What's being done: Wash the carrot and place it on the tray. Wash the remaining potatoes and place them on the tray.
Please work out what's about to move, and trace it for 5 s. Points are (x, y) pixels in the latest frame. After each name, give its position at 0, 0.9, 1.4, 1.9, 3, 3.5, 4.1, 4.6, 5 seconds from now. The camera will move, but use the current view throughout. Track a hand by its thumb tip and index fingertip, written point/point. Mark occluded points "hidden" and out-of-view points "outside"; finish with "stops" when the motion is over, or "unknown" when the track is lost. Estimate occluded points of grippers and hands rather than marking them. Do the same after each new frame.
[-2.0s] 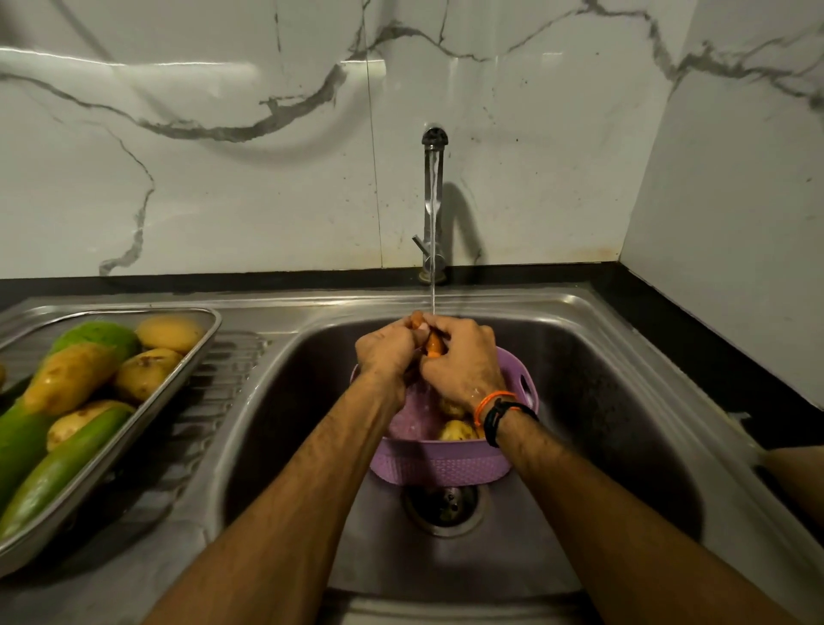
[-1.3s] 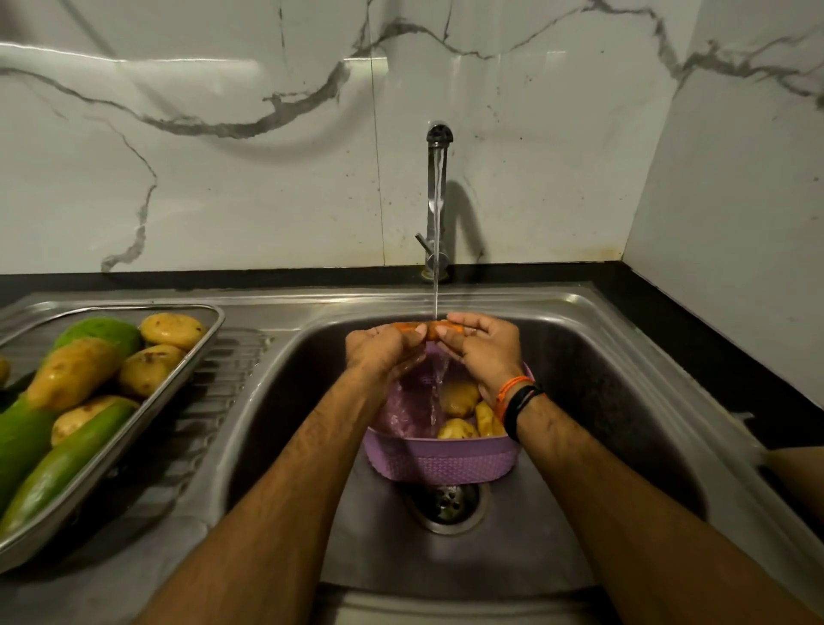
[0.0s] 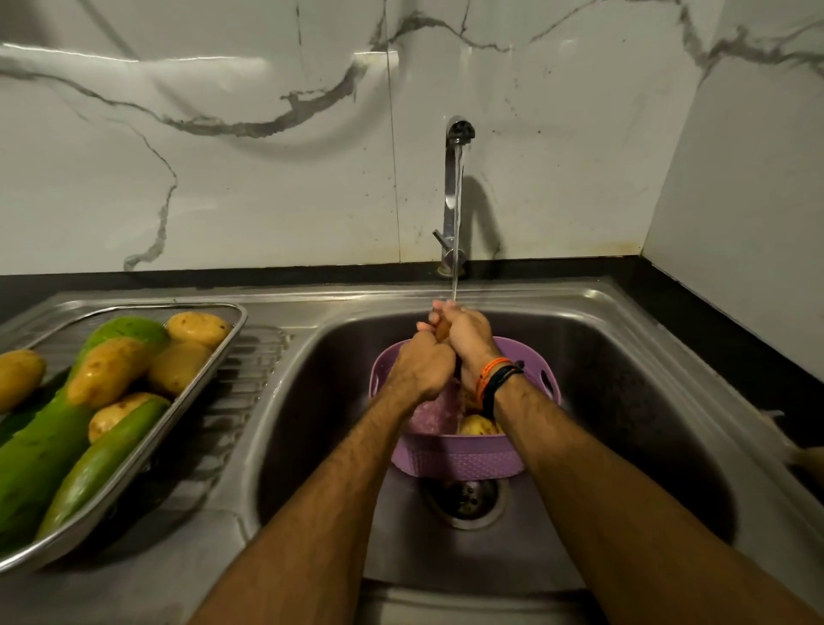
orange carrot: (440, 331) (442, 332) (448, 336) (453, 336) hidden hidden hidden (50, 418) (32, 437)
left hand: (442, 350)/(449, 359) (447, 339)/(450, 353) (452, 346)/(458, 363) (442, 348)/(445, 337) (360, 417)/(351, 388) (366, 442)/(352, 408) (178, 321)/(161, 259) (23, 359)/(9, 341) (44, 370)/(31, 329)
right hand: (447, 305)/(429, 307) (445, 305)/(430, 302) (461, 299)/(436, 313) (475, 321)/(458, 314) (385, 428)/(389, 420) (385, 427)/(392, 416) (229, 354)/(230, 329) (32, 356)/(100, 335) (68, 341)/(122, 308)

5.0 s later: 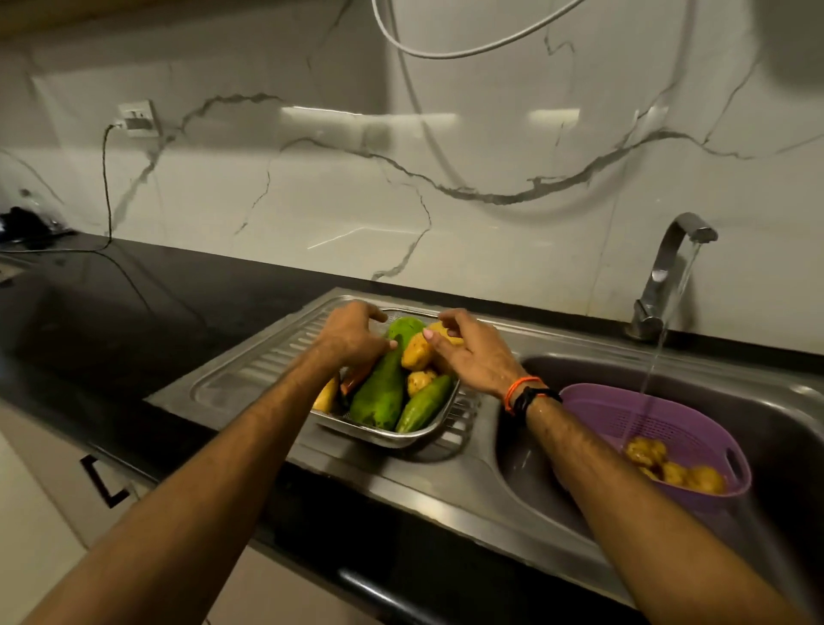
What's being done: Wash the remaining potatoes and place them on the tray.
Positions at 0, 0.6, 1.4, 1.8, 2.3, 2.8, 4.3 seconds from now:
orange carrot: (353, 378) (360, 355) stops
smooth yellow potato: (704, 479) (704, 479) (675, 433) (660, 410) (635, 396) (651, 384) (641, 381)
left hand: (395, 342)/(384, 316) (596, 390)/(584, 369) (628, 462)/(619, 439) (630, 393)/(642, 416) (643, 392)/(659, 387) (657, 399)/(669, 375) (650, 394)/(658, 375)
right hand: (426, 329)/(438, 315) (669, 402)/(669, 386) (686, 463)/(675, 453) (646, 433)/(647, 392) (636, 365)/(641, 365) (660, 359)/(645, 360) (655, 366)/(638, 359)

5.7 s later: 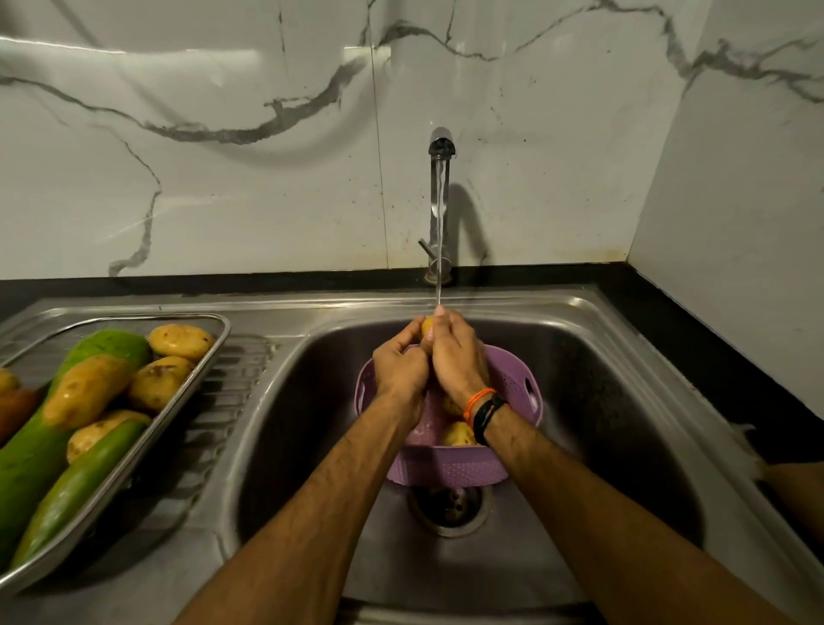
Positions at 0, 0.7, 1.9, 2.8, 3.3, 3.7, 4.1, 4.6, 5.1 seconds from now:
smooth yellow potato: (427, 330) (433, 338) (421, 333) (440, 347) (435, 351) (368, 366) (347, 421) (346, 430) (135, 367)
left hand: (438, 344)/(429, 323) (436, 362)/(441, 327) (426, 338)/(427, 319) (431, 346)/(440, 327) (423, 322)/(440, 341) (410, 373)/(391, 373) (356, 430)/(346, 407) (361, 459)/(345, 416) (175, 409)/(128, 341)
right hand: (445, 308)/(433, 307) (439, 310)/(420, 325) (437, 313)/(423, 305) (444, 313)/(427, 318) (468, 320)/(442, 329) (410, 397)/(417, 412) (387, 464)/(399, 441) (388, 466)/(397, 441) (191, 417)/(187, 394)

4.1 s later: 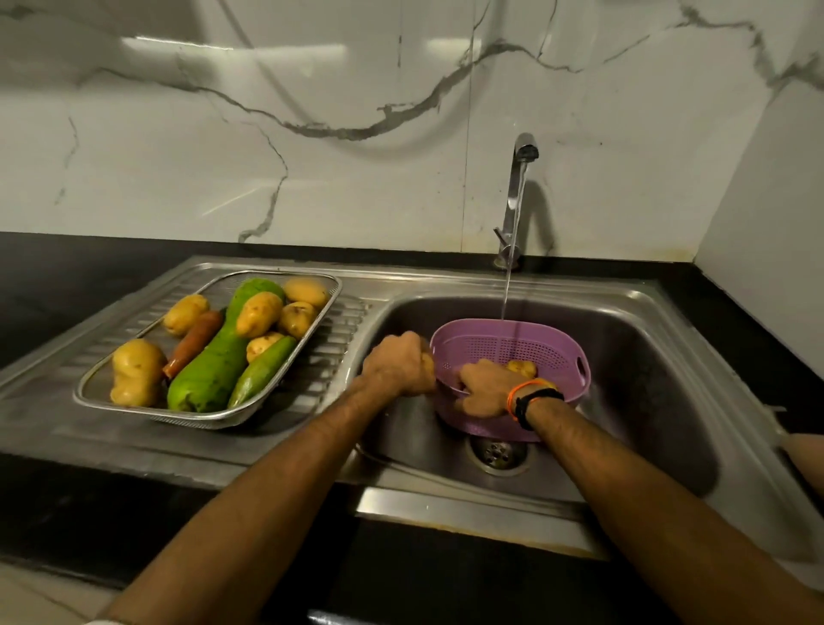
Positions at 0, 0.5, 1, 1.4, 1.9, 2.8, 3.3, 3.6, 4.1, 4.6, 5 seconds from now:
smooth yellow potato: (425, 366) (424, 373) (298, 298) (199, 326) (152, 382) (142, 382) hidden hidden hidden hidden hidden
yellow potato with dark spots: (515, 396) (515, 396) (515, 396) (515, 396) (515, 396) (515, 396) (515, 396) (521, 394) (498, 346) (499, 334) (493, 313)
left hand: (433, 372)/(425, 355) (436, 394)/(423, 363) (326, 327)/(294, 280) (228, 348)/(191, 314) (203, 373)/(180, 329) (478, 372)/(464, 341) (515, 392)/(501, 383) (526, 394)/(523, 382) (506, 354)/(489, 353) (502, 314)/(511, 324) (503, 318)/(513, 311)
right hand: (453, 405)/(462, 391) (453, 406)/(461, 391) (330, 337)/(326, 322) (236, 361)/(231, 342) (244, 356)/(242, 331) (522, 359)/(520, 346) (536, 389)/(535, 380) (533, 390)/(538, 386) (532, 390)/(537, 386) (504, 328)/(498, 310) (503, 292)/(490, 299)

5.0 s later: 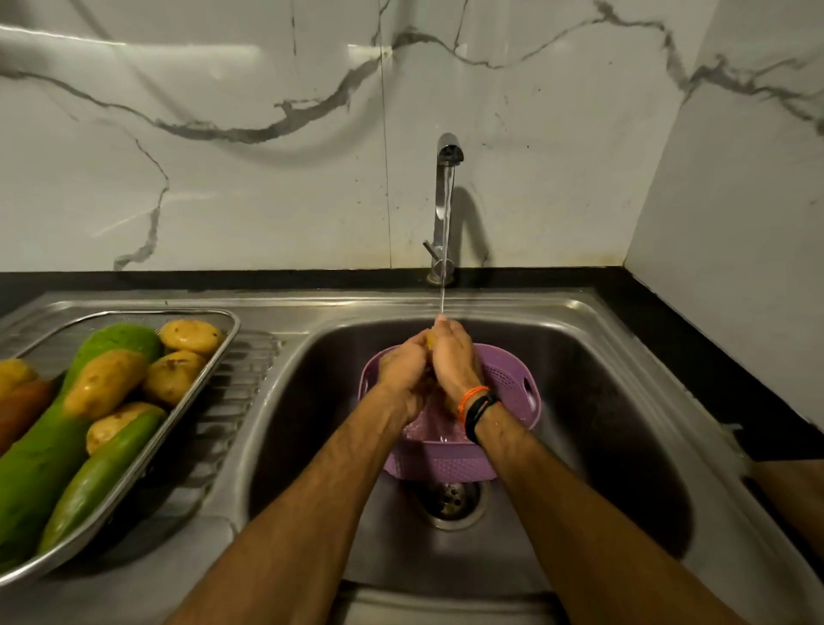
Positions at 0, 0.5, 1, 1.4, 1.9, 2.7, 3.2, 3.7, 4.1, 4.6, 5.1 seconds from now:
yellow potato with dark spots: (429, 343) (437, 331) (425, 336) (435, 338) (438, 335) (437, 338) (439, 327) (428, 334) (422, 333) (423, 332) (434, 342)
left hand: (441, 345)/(452, 337) (442, 357)/(448, 320) (432, 352)/(435, 326) (450, 351)/(437, 335) (430, 339)/(437, 333) (435, 355)/(441, 328) (432, 346)/(439, 323) (438, 345)/(439, 332) stops
right hand: (438, 316)/(425, 323) (431, 310)/(417, 313) (420, 312)/(411, 319) (434, 321)/(428, 329) (443, 300)/(424, 323) (434, 313)/(423, 321) (415, 317)/(416, 329) (440, 308)/(427, 323) (436, 312)/(425, 318) (431, 315)/(419, 320) (438, 316)/(422, 328)

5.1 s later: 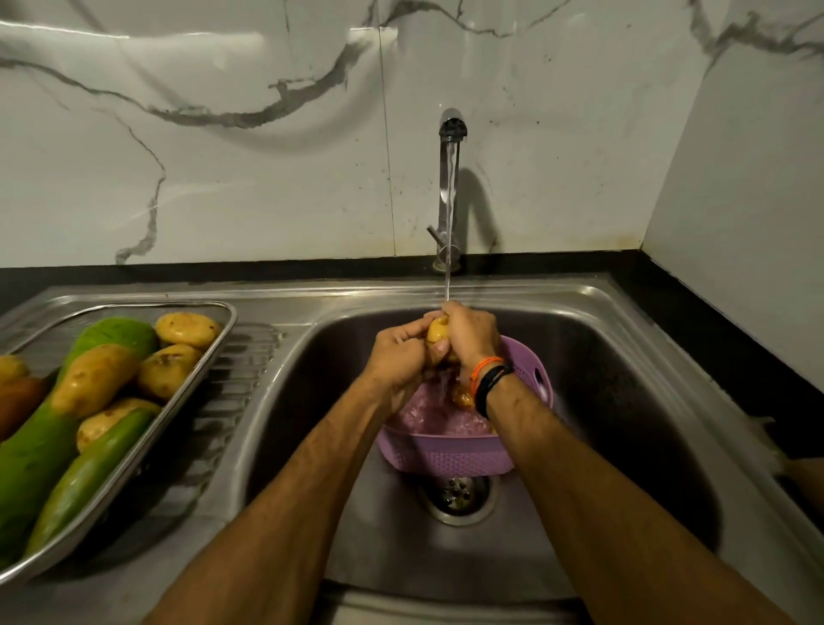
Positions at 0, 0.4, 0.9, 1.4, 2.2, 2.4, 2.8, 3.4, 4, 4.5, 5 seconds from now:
yellow potato with dark spots: (439, 332) (445, 336) (451, 347) (418, 357) (349, 343) (361, 411) (308, 385) outside outside outside outside
left hand: (443, 350)/(448, 318) (432, 339)/(446, 327) (399, 320)/(447, 342) (433, 311)/(440, 342) (363, 367)/(347, 335) (378, 438)/(355, 397) (324, 408)/(298, 369) outside outside (266, 342)/(250, 301) (440, 425)/(423, 390)
right hand: (444, 304)/(427, 317) (465, 306)/(444, 317) (485, 319)/(454, 332) (464, 317)/(438, 330) (397, 442)/(398, 420) (392, 450)/(392, 429) (352, 421)/(357, 389) (12, 410)/(21, 347) (7, 422)/(9, 365) (329, 323)/(329, 292) (492, 408)/(487, 395)

